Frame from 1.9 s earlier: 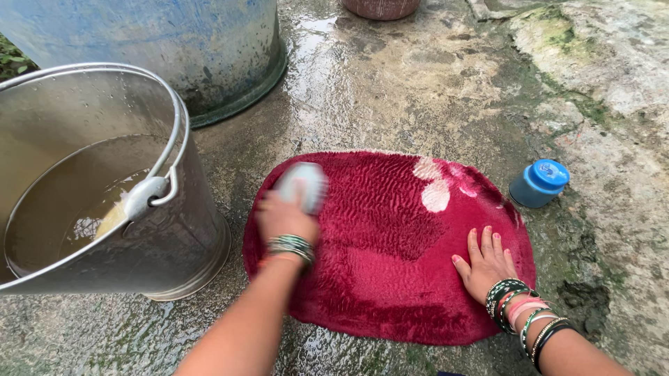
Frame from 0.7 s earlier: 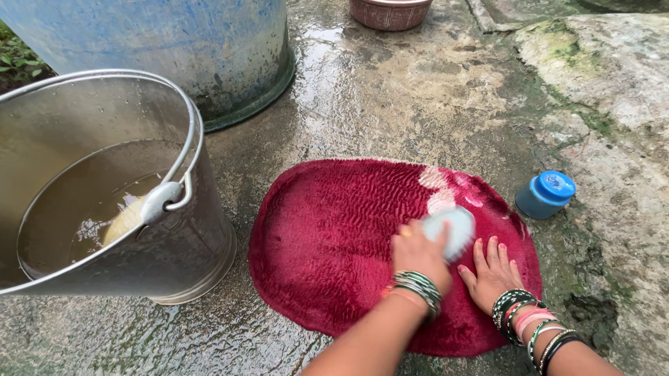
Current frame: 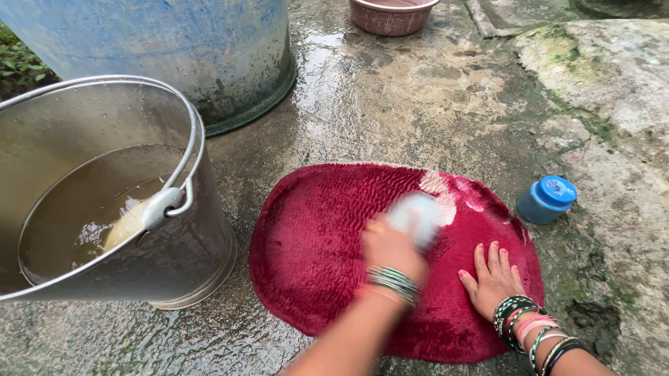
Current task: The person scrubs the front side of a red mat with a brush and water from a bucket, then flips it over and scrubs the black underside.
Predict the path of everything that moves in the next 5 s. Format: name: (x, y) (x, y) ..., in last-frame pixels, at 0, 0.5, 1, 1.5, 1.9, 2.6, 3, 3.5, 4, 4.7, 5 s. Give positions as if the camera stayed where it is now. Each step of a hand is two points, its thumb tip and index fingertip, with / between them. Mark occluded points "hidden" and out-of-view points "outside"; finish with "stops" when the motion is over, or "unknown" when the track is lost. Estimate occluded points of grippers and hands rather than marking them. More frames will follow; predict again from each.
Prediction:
pale grey oval scrub brush: (413, 221) (283, 197) (412, 230) (399, 217) (322, 203) (356, 210) (387, 215) (282, 196) (417, 230) (453, 250) (280, 196)
left hand: (406, 252)/(408, 216) (291, 223)/(283, 185) (402, 252)/(411, 222) (387, 246)/(386, 222) (317, 229)/(321, 196) (345, 237)/(352, 206) (380, 244)/(383, 217) (291, 222)/(282, 188) (405, 254)/(414, 223) (437, 270)/(443, 237) (287, 221)/(281, 187)

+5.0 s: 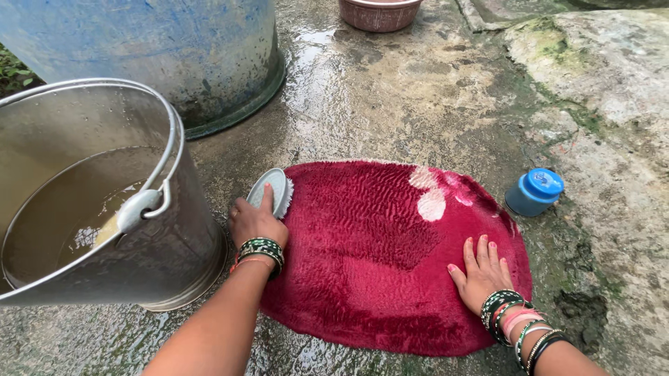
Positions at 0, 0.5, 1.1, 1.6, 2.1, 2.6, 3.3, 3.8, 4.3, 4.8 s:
pale grey oval scrub brush: (269, 196) (418, 233) (435, 235) (290, 192) (347, 201) (434, 235) (403, 224) (272, 197) (383, 217) (386, 211)
left hand: (277, 221)/(269, 187) (406, 254)/(416, 223) (427, 257)/(431, 227) (298, 201)/(273, 187) (339, 221)/(344, 200) (429, 257)/(429, 225) (397, 253)/(399, 216) (274, 222)/(270, 186) (371, 237)/(379, 218) (384, 243)/(378, 204)

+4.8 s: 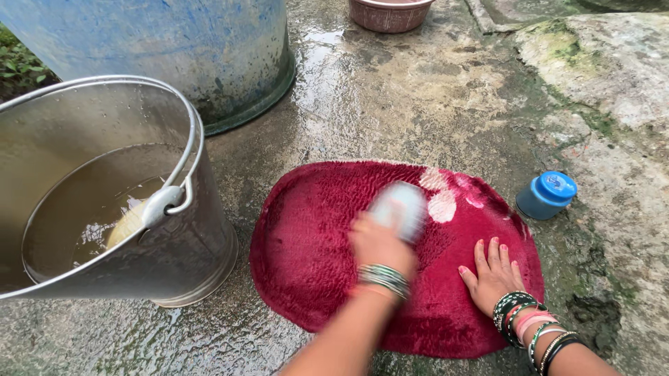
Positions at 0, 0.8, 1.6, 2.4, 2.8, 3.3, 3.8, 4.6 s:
pale grey oval scrub brush: (397, 212) (427, 226) (440, 231) (453, 240) (282, 195) (412, 225) (396, 216) (420, 219)
left hand: (395, 245)/(390, 205) (421, 253)/(423, 220) (431, 258)/(434, 224) (431, 261)/(436, 226) (288, 217)/(278, 181) (399, 249)/(410, 219) (386, 243)/(386, 215) (413, 247)/(416, 213)

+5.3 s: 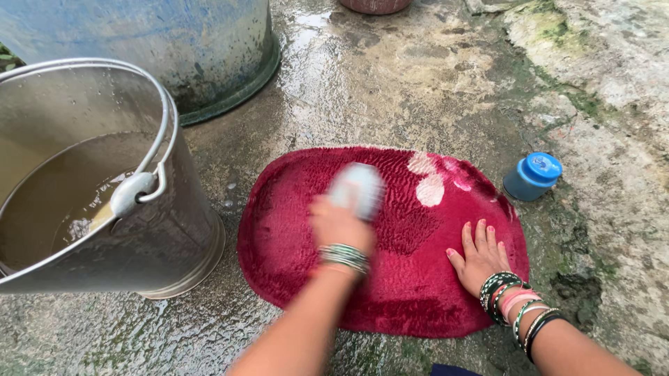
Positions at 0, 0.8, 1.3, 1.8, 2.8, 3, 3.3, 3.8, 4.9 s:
pale grey oval scrub brush: (355, 193) (384, 200) (272, 183) (431, 226) (294, 187) (282, 182) (447, 237) (296, 181) (432, 225)
left hand: (354, 224)/(345, 186) (378, 228)/(375, 193) (283, 205)/(274, 171) (418, 247)/(425, 214) (294, 211)/(288, 182) (294, 201)/(269, 172) (426, 255)/(435, 221) (300, 207)/(288, 174) (420, 244)/(426, 210)

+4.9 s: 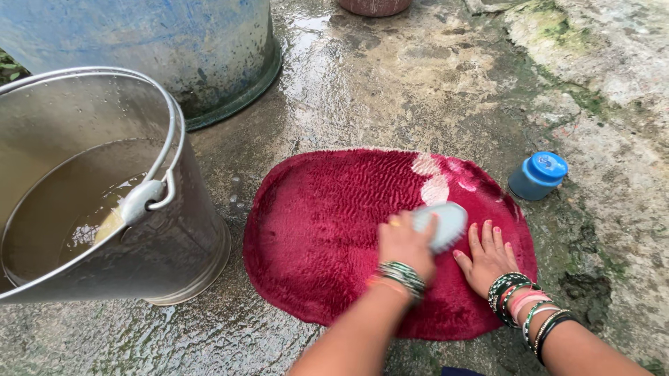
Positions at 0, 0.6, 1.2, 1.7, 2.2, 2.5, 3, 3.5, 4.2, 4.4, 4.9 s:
pale grey oval scrub brush: (438, 228) (417, 212) (289, 188) (345, 198) (433, 223) (336, 196) (447, 234) (286, 189) (274, 189) (333, 195) (294, 194)
left hand: (426, 248)/(432, 213) (400, 239)/(400, 203) (299, 215)/(283, 177) (336, 226)/(336, 199) (422, 254)/(421, 212) (330, 222)/(331, 190) (429, 258)/(432, 219) (299, 214)/(280, 178) (279, 213)/(271, 182) (334, 228)/(320, 192) (294, 221)/(287, 189)

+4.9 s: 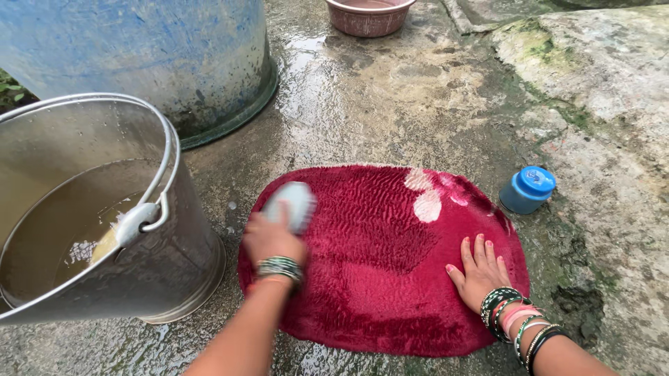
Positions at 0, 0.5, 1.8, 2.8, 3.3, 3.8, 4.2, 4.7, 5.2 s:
pale grey oval scrub brush: (289, 209) (422, 238) (375, 212) (423, 235) (343, 207) (274, 209) (429, 245) (279, 204) (328, 210)
left hand: (289, 236)/(282, 204) (415, 260)/(416, 224) (372, 246)/(360, 221) (414, 260)/(413, 225) (343, 236)/(327, 198) (278, 232)/(265, 200) (415, 270)/(412, 229) (286, 230)/(270, 194) (322, 236)/(322, 207)

